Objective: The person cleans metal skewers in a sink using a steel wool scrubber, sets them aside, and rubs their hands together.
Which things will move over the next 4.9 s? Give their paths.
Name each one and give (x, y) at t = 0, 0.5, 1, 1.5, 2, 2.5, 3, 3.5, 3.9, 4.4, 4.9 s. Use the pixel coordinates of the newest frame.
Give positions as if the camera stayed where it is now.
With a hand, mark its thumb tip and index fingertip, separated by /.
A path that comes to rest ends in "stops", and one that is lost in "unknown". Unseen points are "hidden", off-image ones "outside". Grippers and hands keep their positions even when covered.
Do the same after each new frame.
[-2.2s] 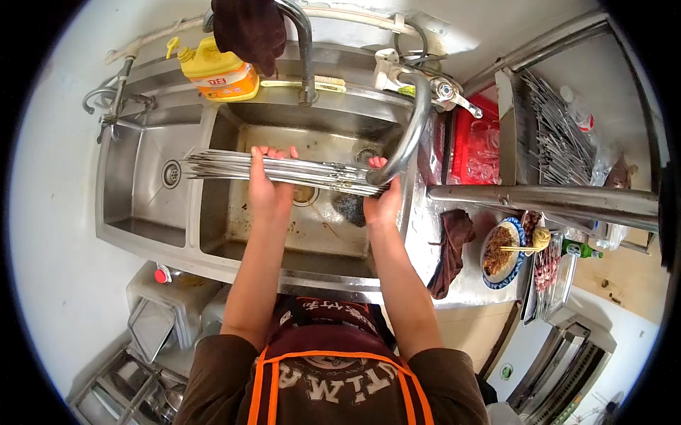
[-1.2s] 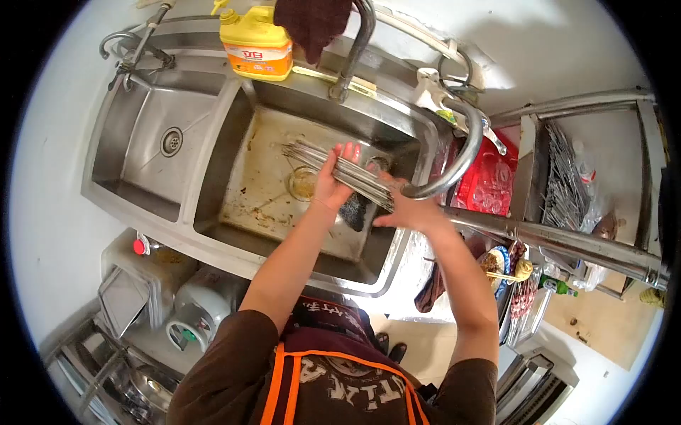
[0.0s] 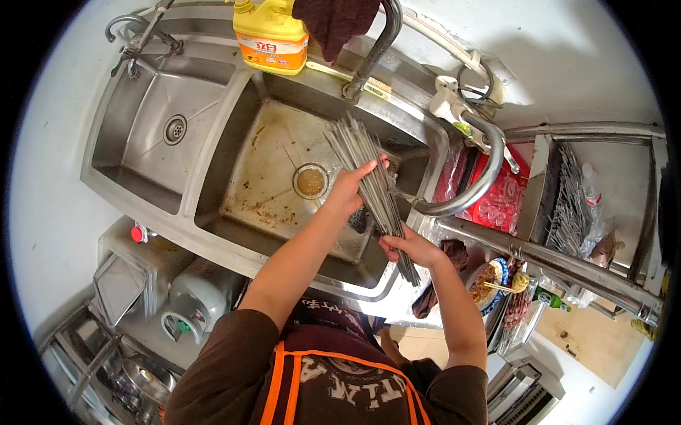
bundle of metal skewers: (375, 197) (367, 184) (373, 177) (362, 159) (364, 181) (330, 146) (311, 150) (316, 155) (318, 162) (371, 186) (395, 188)
chrome faucet lever: (510, 160) (510, 160) (510, 160) (510, 160) (510, 160) (510, 160) (510, 160) (510, 160) (510, 160) (501, 137) hidden
left hand: (371, 162)/(380, 157) (359, 156)/(373, 158) (370, 155)/(378, 143) (351, 140)/(367, 134) (353, 147)/(363, 134) (329, 128)/(334, 130) (300, 124)/(308, 133) (298, 128)/(308, 137) (286, 133)/(293, 142) (351, 158)/(358, 163) (381, 157)/(387, 160)
right hand: (385, 239)/(383, 231) (394, 245)/(400, 214) (410, 234)/(415, 215) (407, 223)/(411, 195) (392, 245)/(381, 239) (395, 187)/(393, 171) (417, 179)/(399, 163) (407, 177)/(399, 166) (406, 170)/(390, 161) (501, 149)/(509, 131) (487, 134)/(498, 125)

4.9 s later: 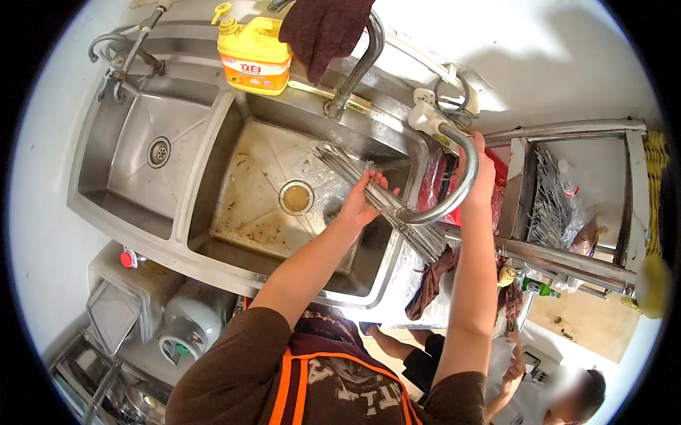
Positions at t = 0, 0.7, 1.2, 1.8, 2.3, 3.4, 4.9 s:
bundle of metal skewers: (381, 200) (287, 168) (269, 167) (292, 208) (298, 208) (286, 158) (302, 230)
left hand: (366, 172)/(372, 175) (301, 160)/(309, 169) (319, 199)/(317, 189) (344, 256)/(339, 247) (345, 263)/(345, 250) (330, 178)/(326, 186) (311, 224)/(324, 229)
right hand: (465, 145)/(475, 135) (371, 210)/(356, 195) (328, 201)/(318, 197) (313, 204)/(300, 197) (314, 217)/(303, 209) (280, 226)/(303, 185) (336, 283)/(342, 275)

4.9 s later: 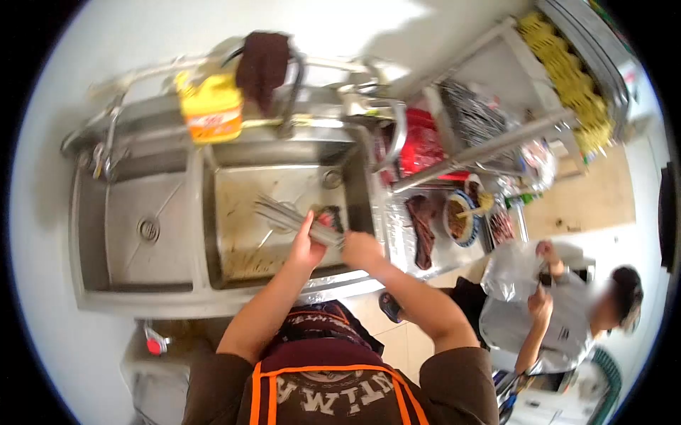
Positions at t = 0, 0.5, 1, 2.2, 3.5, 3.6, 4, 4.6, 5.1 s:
bundle of metal skewers: (302, 223) (341, 229) (490, 264) (482, 124) hidden hidden hidden hidden hidden
thin wooden stick: hidden hidden hidden (276, 234) (279, 224) (280, 221) (278, 241) (244, 238) (247, 240)
left hand: (307, 214)/(318, 215) (356, 225)/(353, 230) (330, 224)/(333, 227) (262, 220)/(268, 219) (271, 232)/(269, 233) (270, 227)/(271, 228) (272, 218)/(279, 218) (237, 225)/(243, 226) (238, 224)/(245, 224)
right hand: (347, 251)/(349, 245) (344, 264)/(346, 255) (477, 279)/(478, 288) (499, 158)/(499, 156) (292, 232)/(300, 233) (291, 228)/(299, 231) (275, 225)/(274, 224) (284, 222)/(279, 218) (283, 221)/(280, 220)

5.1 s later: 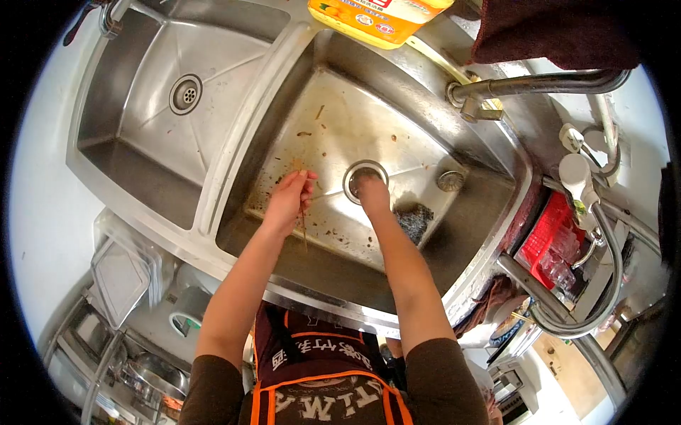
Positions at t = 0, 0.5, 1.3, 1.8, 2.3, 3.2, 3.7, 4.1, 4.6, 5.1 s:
thin wooden stick: (302, 212) (343, 203) (314, 205) (298, 207) (249, 223) (205, 236) (206, 240) (244, 244) (252, 237) (239, 230)
left hand: (304, 173)/(314, 178) (347, 180)/(352, 190) (316, 168)/(321, 172) (293, 168)/(301, 172) (244, 194)/(254, 198) (197, 210)/(209, 214) (199, 213)/(213, 215) (229, 205)/(242, 206) (240, 193)/(252, 195) (229, 190)/(243, 194)
right hand: (362, 186)/(361, 181) (349, 202)/(352, 187) (364, 185)/(364, 180) (379, 138)/(383, 126) (297, 183)/(294, 175) (271, 176)/(266, 166) (317, 206)/(315, 198) (349, 226)/(353, 215) (387, 241)/(390, 236) (365, 219)/(369, 212)

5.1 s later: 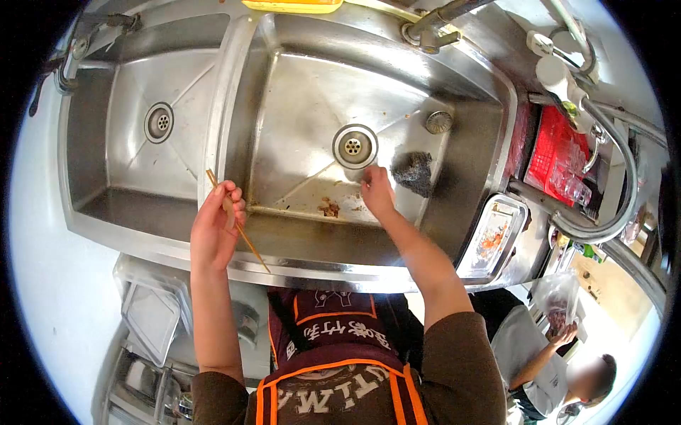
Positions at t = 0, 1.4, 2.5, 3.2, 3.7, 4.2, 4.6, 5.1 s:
thin wooden stick: (237, 221) (216, 228) (205, 225) (245, 215) (201, 221) (199, 223) (200, 226) (194, 229)
clump of food scraps: (330, 208) (273, 203) (248, 220) (232, 190) (189, 207) (187, 211) (189, 214) (182, 218)
left hand: (218, 188)/(232, 187) (196, 201)/(209, 199) (189, 196)/(204, 192) (223, 168)/(241, 170) (179, 188)/(195, 186) (176, 194)/(192, 191) (177, 199)/(193, 195) (171, 203)/(187, 197)
right hand: (365, 181)/(366, 174) (283, 207)/(271, 186) (253, 223)/(244, 217) (308, 176)/(303, 166) (272, 196)/(263, 193) (278, 212)/(266, 206) (274, 185)/(261, 174) (282, 208)/(266, 209)

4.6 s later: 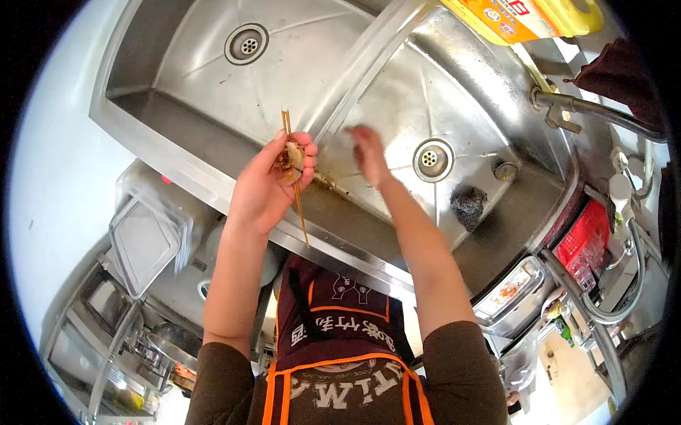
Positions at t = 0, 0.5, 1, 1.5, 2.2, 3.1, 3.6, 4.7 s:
thin wooden stick: (296, 180) (285, 179) (286, 180) (298, 184) (439, 258) (414, 211) (417, 233) (395, 185)
clump of food scraps: (289, 160) (278, 161) (279, 164) (291, 165) (464, 224) (434, 183) (431, 209) (400, 163)
left hand: (279, 136)/(303, 140) (268, 137)/(293, 139) (267, 137)/(294, 142) (282, 137)/(308, 141) (474, 207)/(487, 219) (444, 167)/(454, 174) (436, 193)/(447, 200) (401, 141)/(413, 155)
right hand: (347, 162)/(340, 146) (344, 188)/(329, 182) (350, 199)/(339, 187) (341, 204)/(338, 200) (489, 263)/(496, 256) (505, 303)/(511, 301) (472, 226)/(476, 217) (466, 151)/(467, 148)

